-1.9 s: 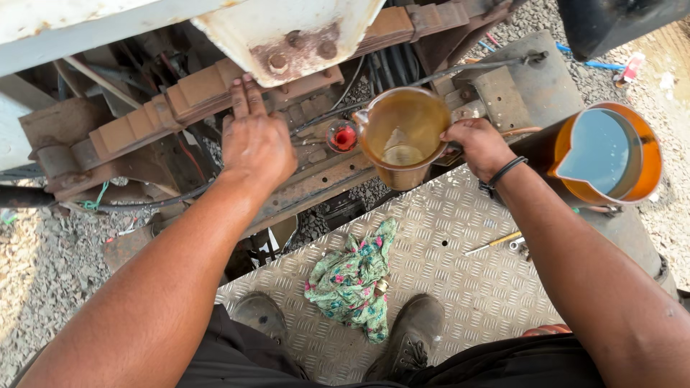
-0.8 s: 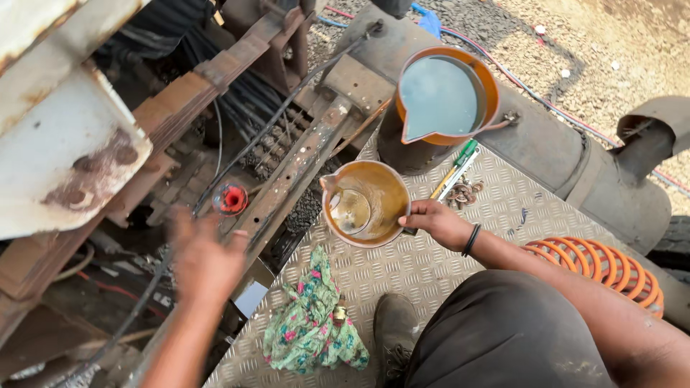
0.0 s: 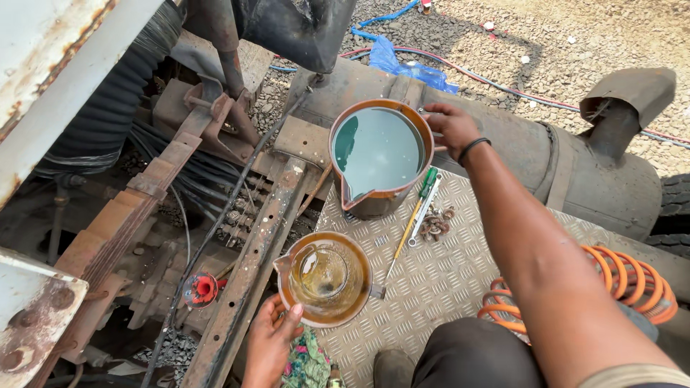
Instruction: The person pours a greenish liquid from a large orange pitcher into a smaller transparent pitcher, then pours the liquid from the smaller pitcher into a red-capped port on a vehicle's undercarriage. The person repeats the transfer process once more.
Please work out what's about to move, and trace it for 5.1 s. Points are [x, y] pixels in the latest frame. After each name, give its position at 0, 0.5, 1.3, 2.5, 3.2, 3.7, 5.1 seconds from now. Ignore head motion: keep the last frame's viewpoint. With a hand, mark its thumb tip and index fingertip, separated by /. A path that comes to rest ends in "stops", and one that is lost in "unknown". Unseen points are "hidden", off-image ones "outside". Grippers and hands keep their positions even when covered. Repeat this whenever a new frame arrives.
small transparent pitcher: [325, 279] [330, 285] [325, 271] [314, 260] [313, 253] stops
large orange pitcher: [381, 156] [385, 157] [380, 161] [389, 172] [383, 170] [384, 171] [382, 164]
left hand: [298, 308]/[289, 296] [300, 309]/[286, 300] [296, 294]/[288, 286] [288, 284]/[281, 276] [289, 277]/[283, 270] [289, 276]/[282, 269] [290, 272]/[284, 266]
right hand: [428, 116]/[427, 109] [396, 108]/[397, 110] [400, 104]/[404, 117] [407, 103]/[407, 118] [412, 110]/[417, 114] [411, 99]/[421, 115] [411, 84]/[420, 104]

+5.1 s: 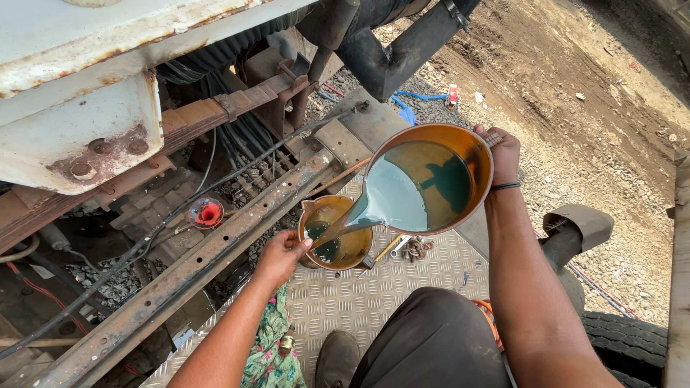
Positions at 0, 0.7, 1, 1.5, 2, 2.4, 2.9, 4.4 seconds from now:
right hand: [477, 127]/[479, 144] [480, 122]/[485, 143] [478, 119]/[483, 141] [474, 118]/[481, 140] [469, 119]/[477, 139] [465, 118]/[475, 138] [465, 126]/[471, 145] [467, 145]/[466, 153]

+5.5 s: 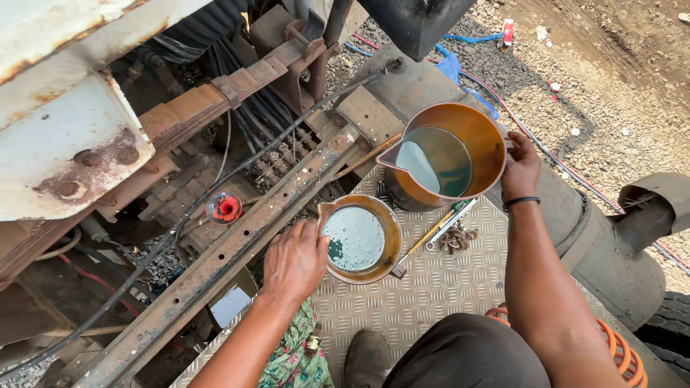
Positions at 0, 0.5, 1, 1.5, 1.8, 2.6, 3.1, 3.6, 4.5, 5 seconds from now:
small transparent pitcher: [359, 238] [359, 238] [368, 231] [360, 230] [349, 229] [222, 231] [205, 226] [233, 200] [213, 192] [219, 195]
green floral rag: [294, 349] [294, 349] [294, 349] [306, 351] [287, 378] [255, 374] stops
left hand: [325, 238]/[311, 225] [292, 262]/[299, 234] [279, 332]/[285, 326] [284, 337]/[287, 334] [305, 305]/[294, 295] [184, 242]/[174, 254] [176, 248]/[189, 251] [197, 260]/[193, 244] [260, 259]/[221, 221] [262, 257]/[224, 220]
right hand: [499, 150]/[509, 134] [465, 219]/[463, 210] [400, 251]/[402, 262] [398, 243]/[402, 249] [390, 233]/[398, 240] [294, 252]/[286, 235] [290, 223]/[292, 217] [312, 203]/[306, 194] [301, 191]/[297, 185] [301, 194]/[296, 187]

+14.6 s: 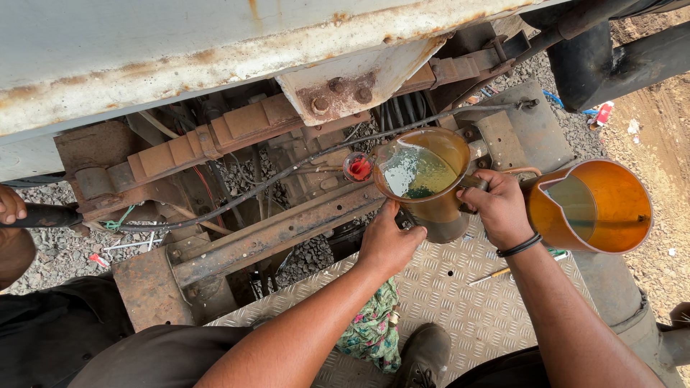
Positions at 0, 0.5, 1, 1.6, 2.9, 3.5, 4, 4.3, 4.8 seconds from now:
left hand: [422, 229]/[397, 198] [422, 230]/[397, 197] [422, 228]/[400, 197] [421, 227]/[398, 196] [430, 217]/[405, 194] stops

